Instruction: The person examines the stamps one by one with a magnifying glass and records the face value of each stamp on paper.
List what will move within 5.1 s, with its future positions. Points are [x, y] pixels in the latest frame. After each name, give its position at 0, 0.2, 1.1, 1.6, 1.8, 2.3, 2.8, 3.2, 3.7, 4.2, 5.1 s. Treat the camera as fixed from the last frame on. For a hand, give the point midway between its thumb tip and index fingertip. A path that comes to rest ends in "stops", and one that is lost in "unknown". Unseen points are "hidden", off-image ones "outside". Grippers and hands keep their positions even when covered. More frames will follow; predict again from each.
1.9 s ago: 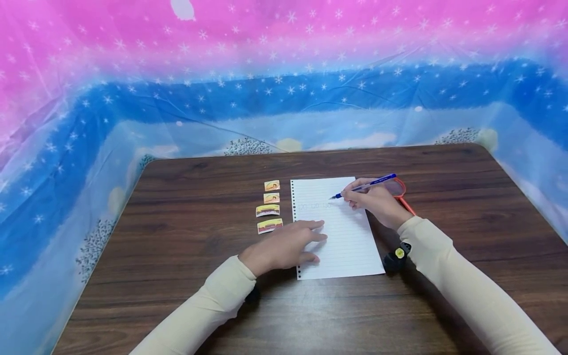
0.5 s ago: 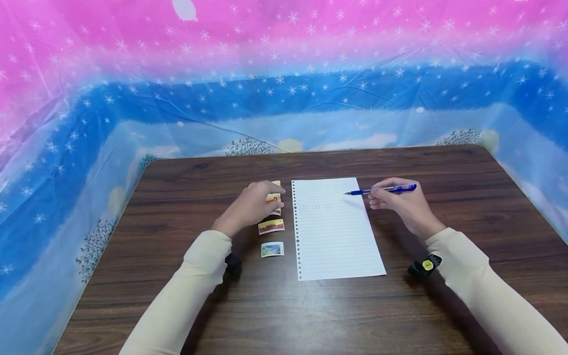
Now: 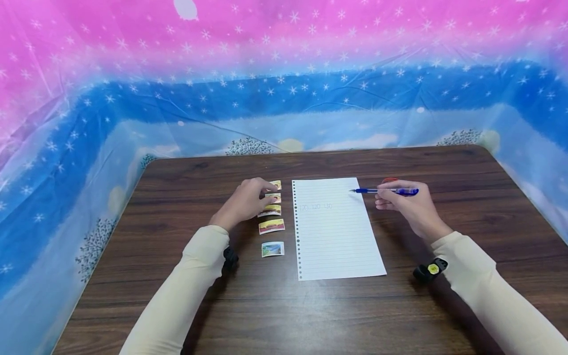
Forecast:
blue ballpoint pen: [384, 191] [386, 191] [391, 194] [388, 197] [390, 199] [385, 208] [382, 212] stops
right hand: [367, 189] [370, 190] [378, 194] [381, 197] [381, 201] [379, 210] [374, 215] [373, 217] [381, 207] [393, 204] [397, 210]

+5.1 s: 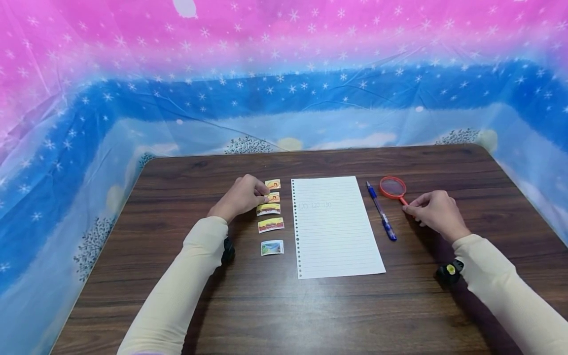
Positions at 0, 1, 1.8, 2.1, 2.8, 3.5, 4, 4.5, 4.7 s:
red magnifying glass: [398, 192] [373, 179] [308, 178] [292, 185] [285, 191] [285, 193] [291, 186] [319, 174] [330, 173]
right hand: [396, 209] [373, 196] [314, 191] [300, 197] [295, 202] [294, 204] [299, 199] [325, 190] [336, 188]

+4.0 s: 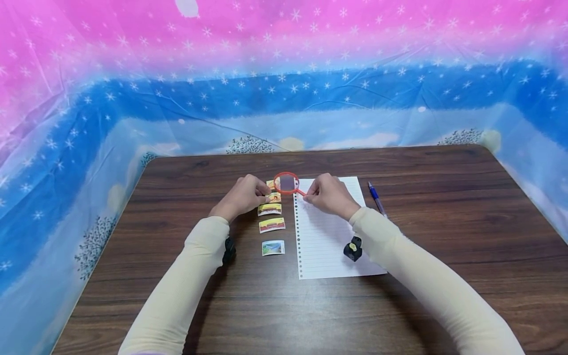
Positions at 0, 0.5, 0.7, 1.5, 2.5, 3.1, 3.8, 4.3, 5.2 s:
red magnifying glass: [292, 186] [320, 174] [332, 173] [389, 178] [400, 194] stops
left hand: [266, 195] [266, 195] [266, 196] [266, 196] [267, 195] [266, 196] [275, 194] [295, 209] [323, 245]
right hand: [300, 199] [327, 190] [337, 188] [388, 196] [398, 211] [398, 211] [390, 204] [375, 208] [371, 215]

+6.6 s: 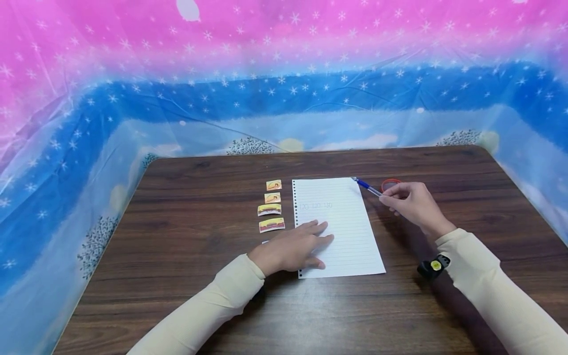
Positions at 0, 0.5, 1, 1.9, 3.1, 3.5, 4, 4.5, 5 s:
blue ballpoint pen: [382, 196] [380, 191] [379, 189] [381, 186] [387, 184] [384, 186] [379, 187] [373, 190] [372, 190]
right hand: [372, 197] [371, 192] [370, 189] [369, 185] [364, 185] [357, 190] [348, 193] [343, 196] [342, 196]

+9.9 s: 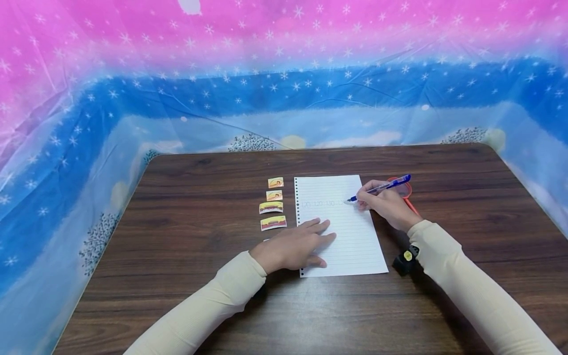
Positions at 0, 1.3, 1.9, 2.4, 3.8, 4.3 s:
blue ballpoint pen: [379, 189] [381, 187] [379, 188] [378, 189] [387, 187] [392, 189]
right hand: [348, 194] [350, 193] [350, 193] [349, 193] [364, 187] [375, 188]

